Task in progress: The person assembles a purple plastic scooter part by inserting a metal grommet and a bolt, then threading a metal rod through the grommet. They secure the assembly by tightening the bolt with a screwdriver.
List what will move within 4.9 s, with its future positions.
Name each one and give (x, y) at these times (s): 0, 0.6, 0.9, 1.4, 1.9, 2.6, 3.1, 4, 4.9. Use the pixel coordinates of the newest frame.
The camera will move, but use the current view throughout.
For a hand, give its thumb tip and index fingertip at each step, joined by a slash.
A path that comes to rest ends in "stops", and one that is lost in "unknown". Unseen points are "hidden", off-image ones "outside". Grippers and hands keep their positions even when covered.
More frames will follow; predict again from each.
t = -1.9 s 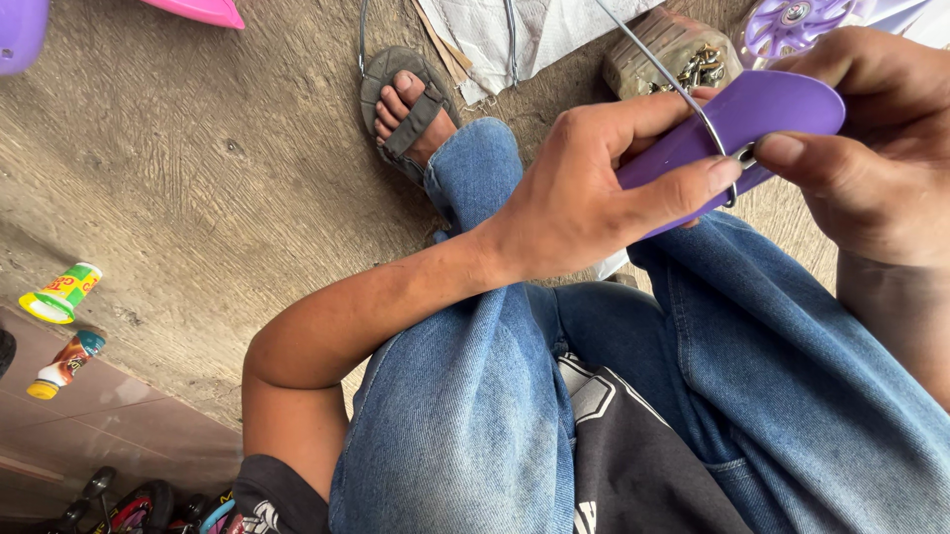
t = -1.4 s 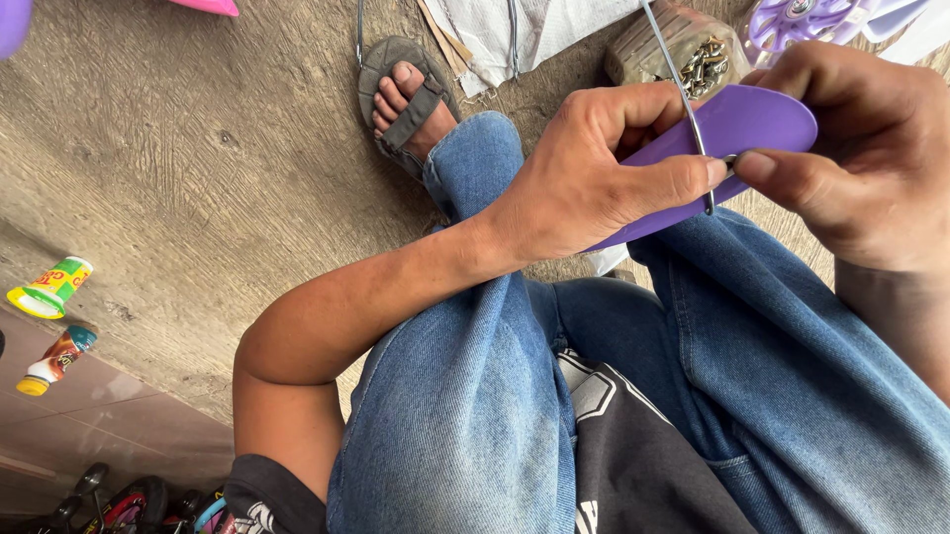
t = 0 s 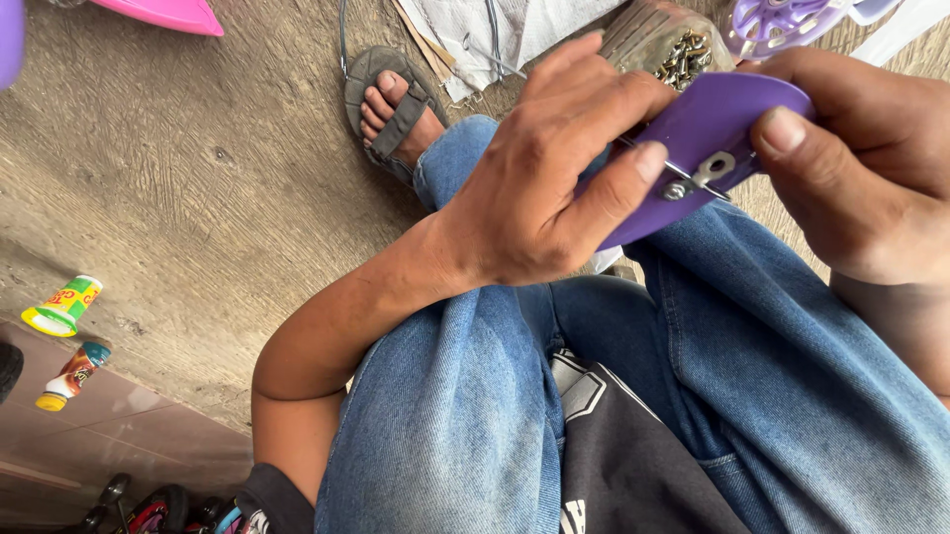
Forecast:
purple plastic fender with wire stay: (701, 145) (720, 120) (730, 129) (737, 128) (702, 120) (559, 104) (573, 97) (599, 98) (643, 73)
left hand: (654, 164)/(671, 109) (686, 191)/(672, 143) (704, 209)/(699, 145) (727, 206)/(705, 161) (666, 194)/(669, 150) (544, 138)/(549, 112) (563, 134)/(567, 111) (592, 133)/(593, 116) (644, 121)/(633, 97)
right hand: (769, 123)/(726, 107) (788, 140)/(757, 116) (767, 171)/(771, 140) (784, 159)/(798, 143) outside/(829, 86) (699, 129)/(703, 115) (669, 110)/(671, 104) (666, 136)/(657, 98) (649, 61)/(656, 59)

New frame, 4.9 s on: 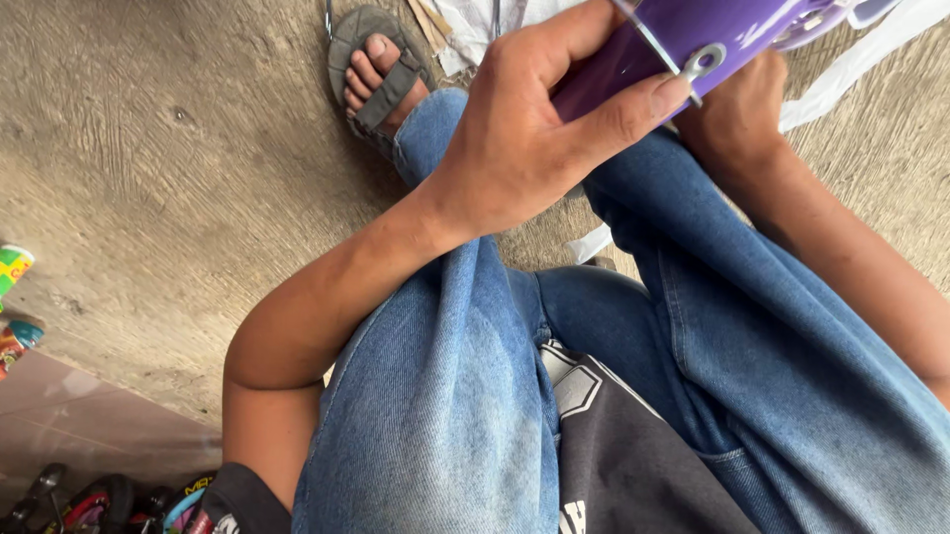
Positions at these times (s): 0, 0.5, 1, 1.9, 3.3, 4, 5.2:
purple plastic fender with wire stay: (675, 44) (678, 38) (681, 32) (672, 41) (641, 60) (656, 55) (627, 77)
left hand: (675, 96)/(657, 72) (668, 94)/(650, 80) (673, 91)/(655, 77) (664, 88)/(652, 71) (640, 99)/(628, 75) (656, 97)/(643, 76) (618, 111)/(605, 99)
right hand: (654, 46)/(661, 45) (644, 52)/(658, 41) (642, 51)/(653, 43) (688, 105)/(682, 87) (735, 89)/(739, 82) (692, 56)/(683, 9) (831, 41)/(795, 59)

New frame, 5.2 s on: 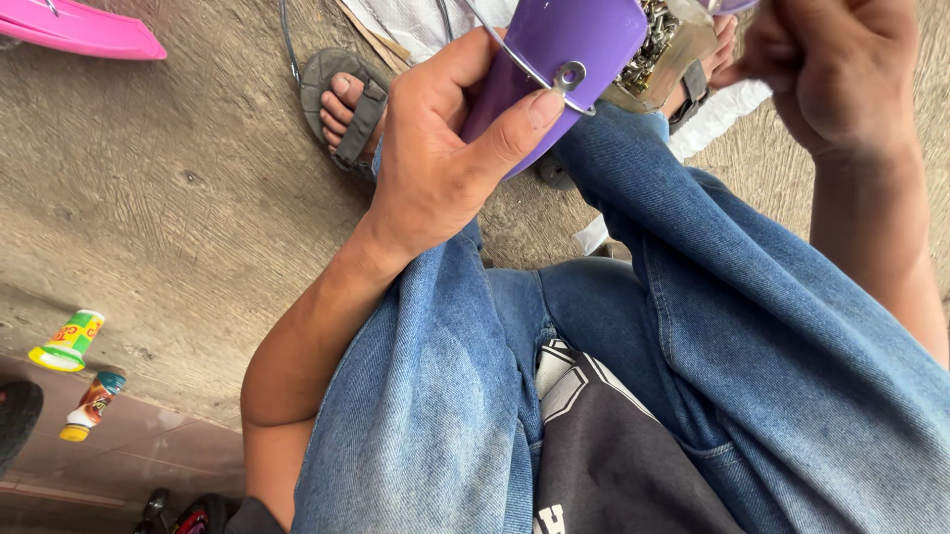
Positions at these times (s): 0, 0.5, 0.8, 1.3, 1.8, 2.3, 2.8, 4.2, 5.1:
purple plastic fender with wire stay: (557, 71) (550, 71) (554, 71) (573, 56) (584, 49) (579, 42) (596, 43) (609, 64) (605, 113)
small silver bolt: hidden hidden hidden hidden hidden hidden hidden (646, 75) (616, 148)
left hand: (548, 108)/(544, 95) (541, 106)/(542, 93) (546, 103)/(538, 101) (573, 98)/(569, 73) (589, 89)/(582, 65) (586, 83)/(579, 64) (594, 83)/(587, 67) (631, 102)/(598, 72) (602, 190)/(599, 130)
right hand: outside/(762, 5) (689, 54)/(691, 45) (679, 59)/(687, 57) (643, 73)/(646, 78) (631, 29)/(649, 44) (629, 5)/(638, 19) unknown

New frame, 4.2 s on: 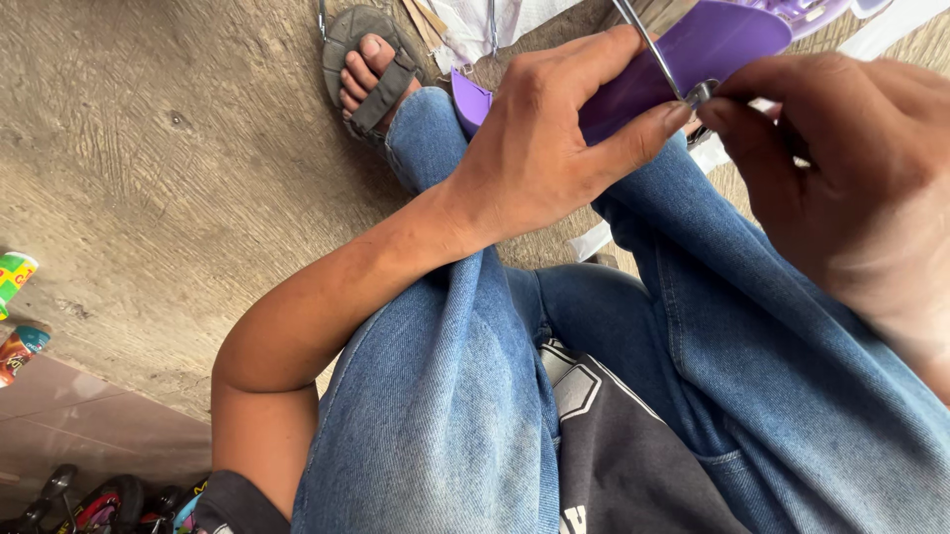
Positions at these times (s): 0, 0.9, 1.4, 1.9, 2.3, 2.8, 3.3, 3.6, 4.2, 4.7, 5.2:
purple plastic fender with wire stay: (668, 77) (675, 121) (682, 151) (689, 141) (697, 136) (694, 128) (704, 124) stops
small silver bolt: (699, 93) (679, 156) (671, 178) (683, 165) (696, 164) hidden hidden hidden hidden hidden hidden
left hand: (685, 116)/(653, 83) (667, 194)/(656, 138) (660, 196)/(676, 149) (665, 180)/(700, 94) (684, 184)/(708, 83) (685, 179)/(707, 77) (691, 174)/(710, 72) (686, 170)/(709, 68) (690, 169)/(709, 63) (686, 157)/(702, 59) (687, 167)/(707, 68)
right hand: (735, 117)/(750, 104) (790, 91)/(805, 74) (741, 179)/(746, 140) (691, 173)/(712, 140) (702, 163)/(723, 145) (698, 163)/(709, 127) (711, 153)/(725, 114) (713, 154)/(712, 116) (717, 149)/(733, 109) (734, 144)/(727, 105) (729, 155)/(724, 114)

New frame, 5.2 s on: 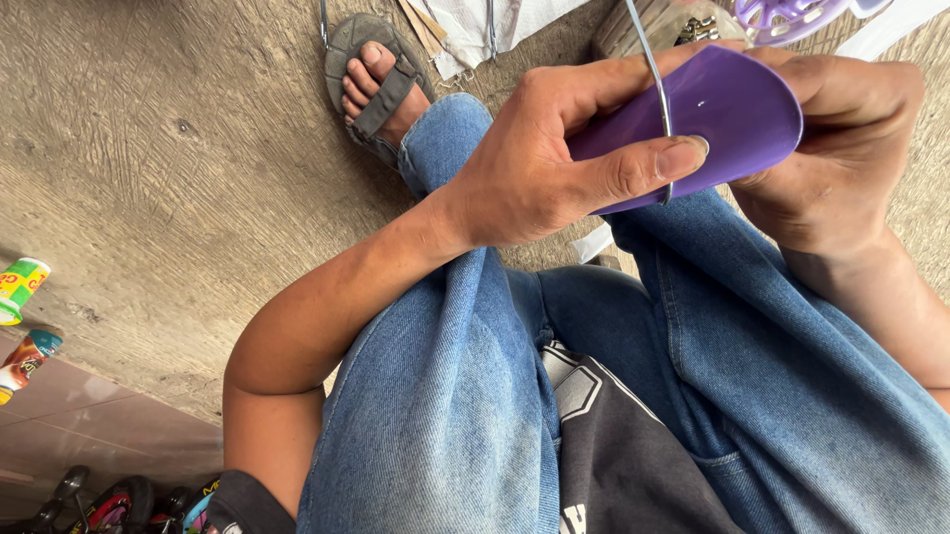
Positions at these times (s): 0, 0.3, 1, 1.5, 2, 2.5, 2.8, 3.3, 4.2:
purple plastic fender with wire stay: (698, 122) (694, 119) (683, 109) (678, 106) (678, 110) (684, 115) (681, 118) (683, 112) (691, 162)
left hand: (684, 170)/(705, 70) (682, 163)/(701, 61) (670, 146)/(687, 57) (665, 141)/(683, 62) (666, 151)/(683, 63) (672, 152)/(687, 60) (665, 155)/(684, 62) (668, 156)/(690, 59) (672, 210)/(710, 58)
right hand: (727, 157)/(722, 116) (718, 151)/(713, 121) (716, 130)/(701, 100) (706, 133)/(695, 91) (696, 134)/(687, 102) (696, 142)/(690, 125) (690, 165)/(684, 129) (710, 164)/(709, 120) (711, 186)/(686, 149)

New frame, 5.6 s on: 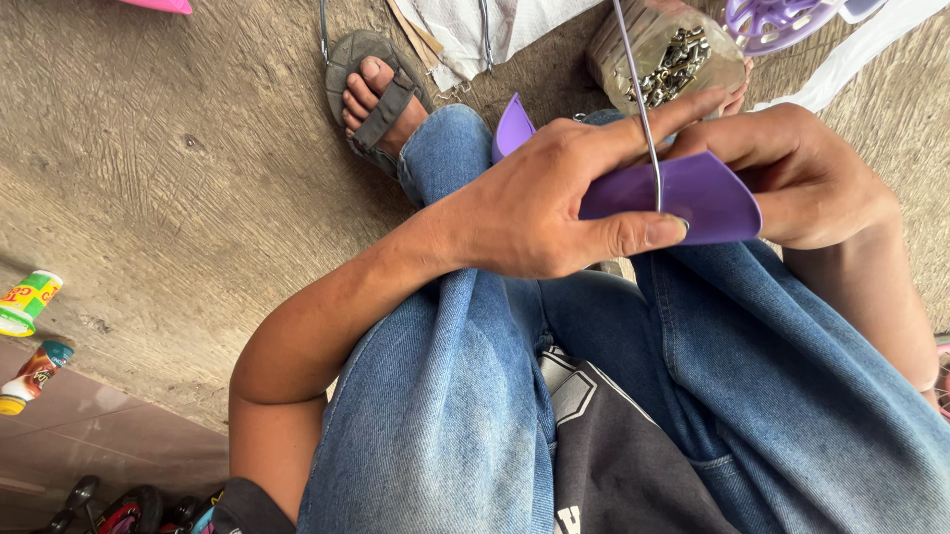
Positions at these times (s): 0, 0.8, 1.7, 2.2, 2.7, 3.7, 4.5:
purple plastic fender with wire stay: (665, 196) (628, 84) (594, 70) (589, 47) (543, 39) (436, 55) (378, 17)
green-handled screwdriver: hidden hidden hidden hidden hidden (774, 147) (741, 111)
small silver bolt: hidden (628, 80) (599, 49) (603, 11) (551, 8) (478, 33) hidden
left hand: (665, 240)/(710, 84) (582, 91)/(625, 39) (509, 19)/(578, 31) outside (530, 60)/(539, 17) (501, 86)/outside (452, 25)/outside

